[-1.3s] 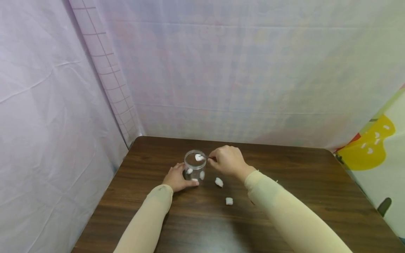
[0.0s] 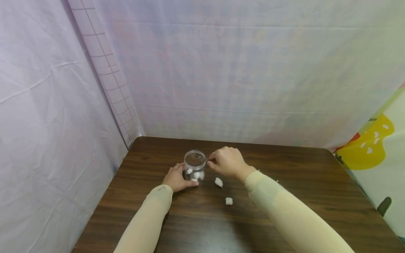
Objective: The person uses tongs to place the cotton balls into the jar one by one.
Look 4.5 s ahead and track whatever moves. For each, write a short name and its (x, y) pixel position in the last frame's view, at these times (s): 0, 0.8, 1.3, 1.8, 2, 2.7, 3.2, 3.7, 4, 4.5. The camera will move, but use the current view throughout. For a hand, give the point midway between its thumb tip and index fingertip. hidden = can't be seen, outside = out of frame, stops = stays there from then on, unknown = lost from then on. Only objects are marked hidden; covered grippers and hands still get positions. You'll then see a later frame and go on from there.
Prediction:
small metal tongs: (206, 161) (226, 153) (237, 161) (234, 164) (233, 165) (233, 165) (235, 164) (235, 159) (228, 153) (212, 152)
white cotton ball: hidden (226, 164) (226, 164) (226, 164) (226, 164) (227, 164) (229, 162) (228, 157) (221, 151) (203, 150)
right hand: (214, 160) (233, 155) (242, 161) (241, 164) (240, 164) (240, 167) (242, 164) (242, 159) (235, 154) (220, 153)

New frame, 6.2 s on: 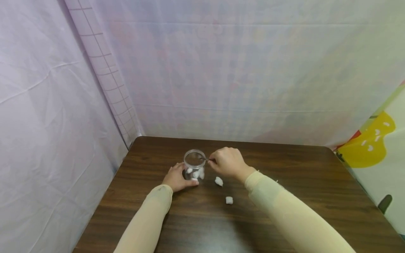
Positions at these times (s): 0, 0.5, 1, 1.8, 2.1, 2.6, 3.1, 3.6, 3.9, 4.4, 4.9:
small metal tongs: (206, 160) (208, 157) (221, 152) (234, 164) (234, 166) (233, 168) (232, 169) stops
right hand: (215, 160) (216, 157) (229, 153) (241, 163) (241, 165) (241, 167) (240, 168) (238, 169) stops

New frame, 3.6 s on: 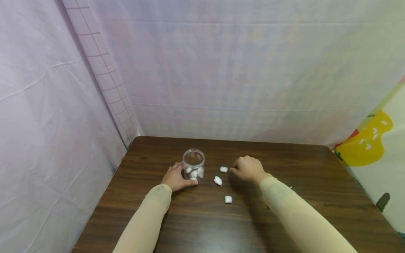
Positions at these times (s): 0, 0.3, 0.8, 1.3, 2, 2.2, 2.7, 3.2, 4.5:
small metal tongs: (229, 169) (229, 169) (229, 170) (229, 169) (229, 169) (230, 167) (229, 158) (212, 149) (206, 158)
white cotton ball: (223, 169) (224, 169) (224, 169) (224, 169) (224, 169) (224, 167) (222, 157) (204, 149) (198, 158)
right hand: (236, 168) (237, 170) (236, 171) (236, 171) (236, 170) (237, 169) (235, 158) (221, 151) (213, 158)

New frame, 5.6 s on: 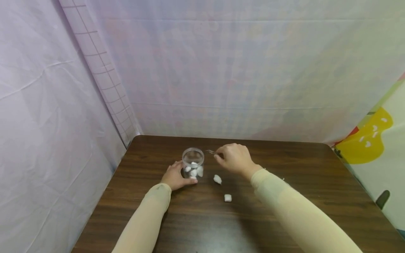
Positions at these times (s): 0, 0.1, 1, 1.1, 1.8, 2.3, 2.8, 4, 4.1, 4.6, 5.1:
small metal tongs: (213, 153) (216, 153) (228, 171) (227, 173) (224, 177) (225, 177) (225, 178) (227, 173) (229, 171) (227, 161) (214, 150)
white cotton ball: (218, 179) (218, 179) (218, 179) (218, 179) (218, 179) (218, 179) (217, 179) (220, 174) (220, 172) (218, 162) (205, 150)
right hand: (221, 154) (224, 155) (235, 173) (234, 174) (232, 177) (233, 179) (235, 180) (236, 174) (236, 172) (234, 162) (223, 152)

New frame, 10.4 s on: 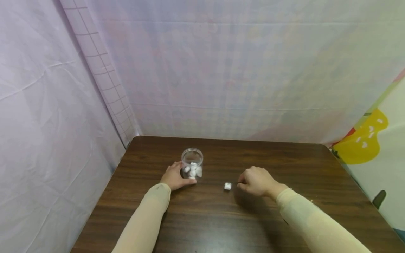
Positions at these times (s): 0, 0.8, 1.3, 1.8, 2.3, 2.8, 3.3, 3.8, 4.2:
small metal tongs: (235, 184) (230, 165) (224, 155) (212, 151) (206, 154) (205, 156) (205, 156) (206, 154) (221, 153)
white cotton ball: (228, 186) (222, 167) (216, 156) (204, 150) (198, 155) (197, 157) (195, 167) hidden hidden
right hand: (243, 184) (237, 167) (231, 156) (219, 152) (213, 154) (213, 157) (213, 157) (214, 155) (229, 156)

